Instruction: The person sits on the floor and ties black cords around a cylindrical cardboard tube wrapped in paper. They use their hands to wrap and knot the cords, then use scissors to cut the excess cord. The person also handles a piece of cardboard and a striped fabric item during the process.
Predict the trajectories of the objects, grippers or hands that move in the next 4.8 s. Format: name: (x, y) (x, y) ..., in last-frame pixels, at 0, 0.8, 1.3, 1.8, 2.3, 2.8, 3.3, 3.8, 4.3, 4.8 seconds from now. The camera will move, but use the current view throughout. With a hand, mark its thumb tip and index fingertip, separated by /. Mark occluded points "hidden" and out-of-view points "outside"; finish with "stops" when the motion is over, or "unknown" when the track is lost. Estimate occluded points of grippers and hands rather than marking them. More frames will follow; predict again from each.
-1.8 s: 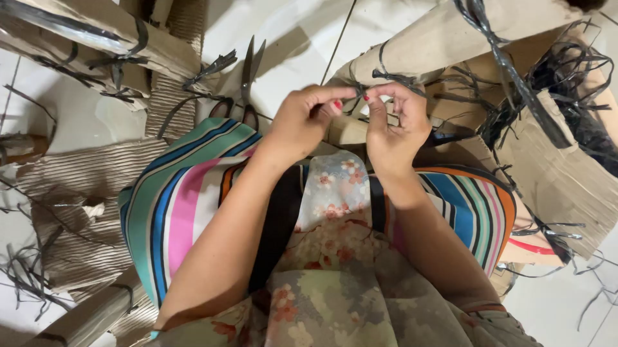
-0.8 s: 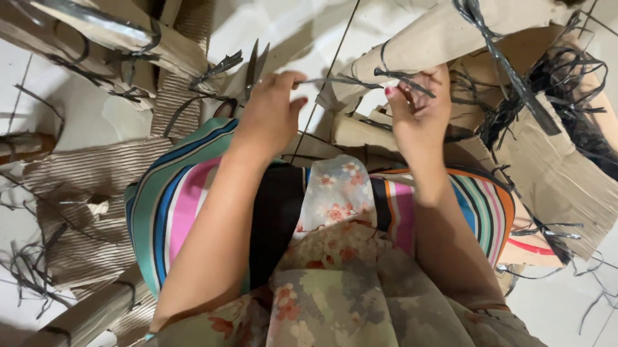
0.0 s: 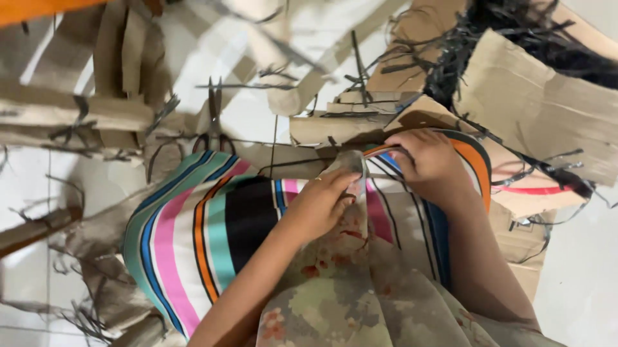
black plastic cord: hidden hidden hidden (481, 106) (400, 144) (379, 151) (429, 151) (409, 161) (339, 181) (290, 124)
left hand: (350, 202)/(357, 178) (438, 165)/(450, 146) (439, 158)/(446, 145) (440, 162)/(434, 134) (397, 158)/(393, 133) (392, 111)/(399, 97) (487, 89)/(466, 46) (399, 164)/(390, 141) (346, 175)/(364, 173) (242, 138)/(253, 146)
right hand: (391, 154)/(388, 141) (449, 125)/(458, 105) (442, 91)/(475, 62) (474, 105)/(469, 103) (406, 186)/(394, 182) (379, 203)/(365, 193) (427, 206)/(439, 199) (422, 204)/(428, 194) (363, 196)/(362, 178) (332, 102)/(329, 100)

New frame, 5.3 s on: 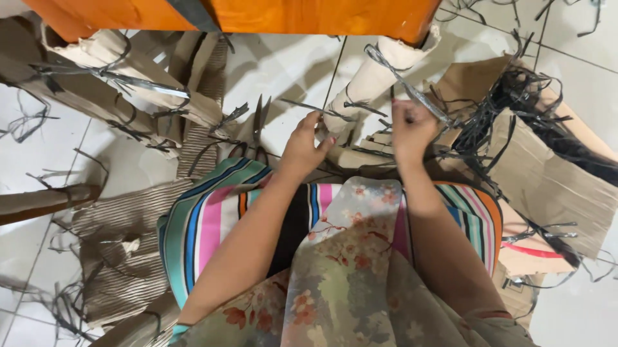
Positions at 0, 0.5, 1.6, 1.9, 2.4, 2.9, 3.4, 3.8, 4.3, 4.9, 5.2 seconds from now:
black plastic cord: (357, 130) (334, 133) (329, 135) (326, 137) (320, 136) (338, 145) stops
left hand: (331, 138)/(321, 113) (324, 129)/(317, 120) (322, 122)/(326, 118) (325, 126)/(326, 122) (306, 128)/(316, 122) (348, 158)/(352, 158) (349, 160)/(351, 157) (344, 161)/(347, 158) (338, 169)/(343, 171) (342, 135)/(336, 138) (344, 141)/(338, 137)
right hand: (396, 99)/(394, 103) (340, 133)/(340, 130) (341, 134)/(332, 138) (339, 129)/(344, 142) (335, 127)/(345, 142) (336, 127)/(339, 129) (348, 133)/(347, 127) (351, 149)/(345, 148) (343, 151)/(340, 147) (346, 154)/(340, 155) (345, 158)/(338, 157)

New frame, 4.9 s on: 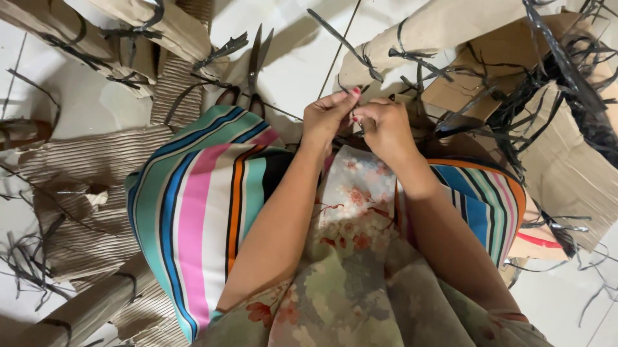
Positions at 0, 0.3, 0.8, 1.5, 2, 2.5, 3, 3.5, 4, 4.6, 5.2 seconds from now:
black plastic cord: (353, 98) (351, 101) (350, 101) (345, 101) (344, 100) (340, 96) (338, 91) (346, 94) (340, 94) (345, 84) (350, 85)
left hand: (358, 92)/(348, 94) (359, 99)/(351, 93) (351, 106)/(351, 99) (345, 115)/(347, 100) (346, 115)/(347, 102) (344, 110)/(345, 96) (338, 104)/(343, 92) (322, 90)/(333, 89) (325, 86)/(312, 75) (327, 71)/(308, 70) (330, 98)/(327, 79)
right hand: (359, 116)/(352, 118) (359, 123)/(351, 121) (364, 101)/(364, 96) (352, 96)/(348, 89) (349, 92)/(342, 90) (344, 102)/(347, 100) (351, 99)/(343, 92) (394, 122)/(372, 117) (363, 130)/(347, 140) (383, 97)/(374, 98) (378, 93)/(377, 98)

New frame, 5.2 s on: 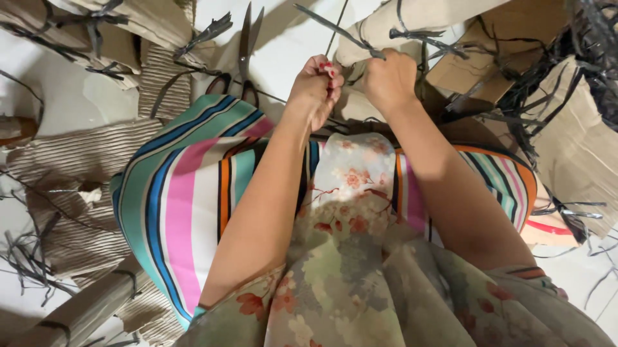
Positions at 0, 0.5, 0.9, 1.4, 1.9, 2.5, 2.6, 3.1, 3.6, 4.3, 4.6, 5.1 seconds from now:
left hand: (329, 86)/(325, 66) (342, 80)/(347, 82) (351, 73)/(351, 72) (353, 74)/(345, 70) (351, 77)/(349, 69) (347, 81)/(349, 70) (349, 80)/(349, 70) (346, 75)/(338, 84) (346, 79)/(349, 76) (339, 73)/(344, 75) (325, 68)/(335, 72) (328, 74)/(332, 70)
right hand: (381, 78)/(380, 84) (386, 76)/(386, 86) (373, 66)/(393, 81) (355, 99)/(345, 106) (357, 75)/(351, 74) (350, 81)/(351, 79) (351, 81)/(352, 77) (356, 70)/(357, 70) (351, 72)/(348, 71) (347, 84)/(345, 78) (376, 66)/(387, 90) (375, 60)/(387, 77)

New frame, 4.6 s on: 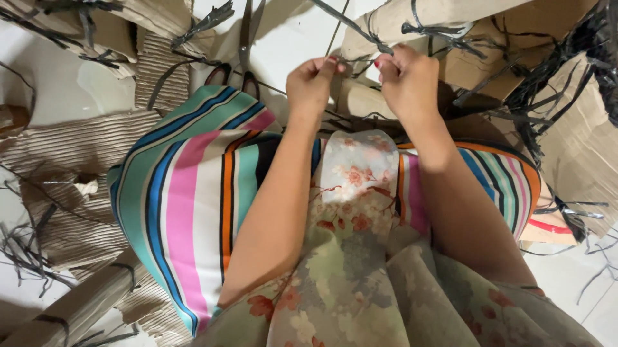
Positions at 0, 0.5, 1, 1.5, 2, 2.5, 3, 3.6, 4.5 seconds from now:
wooden chair with cardboard-wrapped legs: (444, 10) (444, 10) (444, 10) (444, 10) outside outside outside outside hidden
left hand: (331, 61)/(341, 66) (334, 67)/(338, 63) (305, 146)/(294, 130) (275, 92)/(264, 47) (217, 59)/outside (219, 49)/outside (243, 10)/outside outside outside
right hand: (384, 60)/(395, 85) (383, 53)/(394, 72) (358, 114)/(369, 103) (419, 35)/outside (408, 4)/outside (413, 5)/outside (422, 33)/(467, 9) (376, 19)/outside (283, 56)/outside

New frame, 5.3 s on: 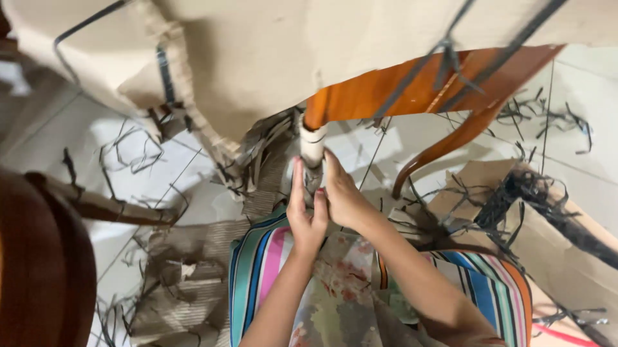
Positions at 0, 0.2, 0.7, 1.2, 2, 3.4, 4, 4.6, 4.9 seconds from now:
wooden chair with cardboard-wrapped legs: (386, 67) (383, 76) (354, 90) (360, 83) (411, 71) stops
corrugated cardboard strip: hidden hidden hidden hidden hidden (259, 163) (421, 173) (437, 183) (452, 178)
left hand: (317, 191)/(299, 161) (341, 195)/(302, 166) (354, 200)/(314, 169) (343, 192)/(307, 153) (345, 218)/(338, 195) (365, 264)/(358, 261) (350, 218)/(359, 214) (431, 190)/(417, 152) (439, 187)/(438, 187)
right hand: (325, 192)/(322, 146) (387, 181)/(389, 168) (425, 156)/(431, 147) (420, 162)/(426, 157) (397, 200)/(400, 203) (285, 195)/(280, 184) (455, 199)/(458, 187) (455, 196)/(456, 190) (488, 188)/(477, 186)

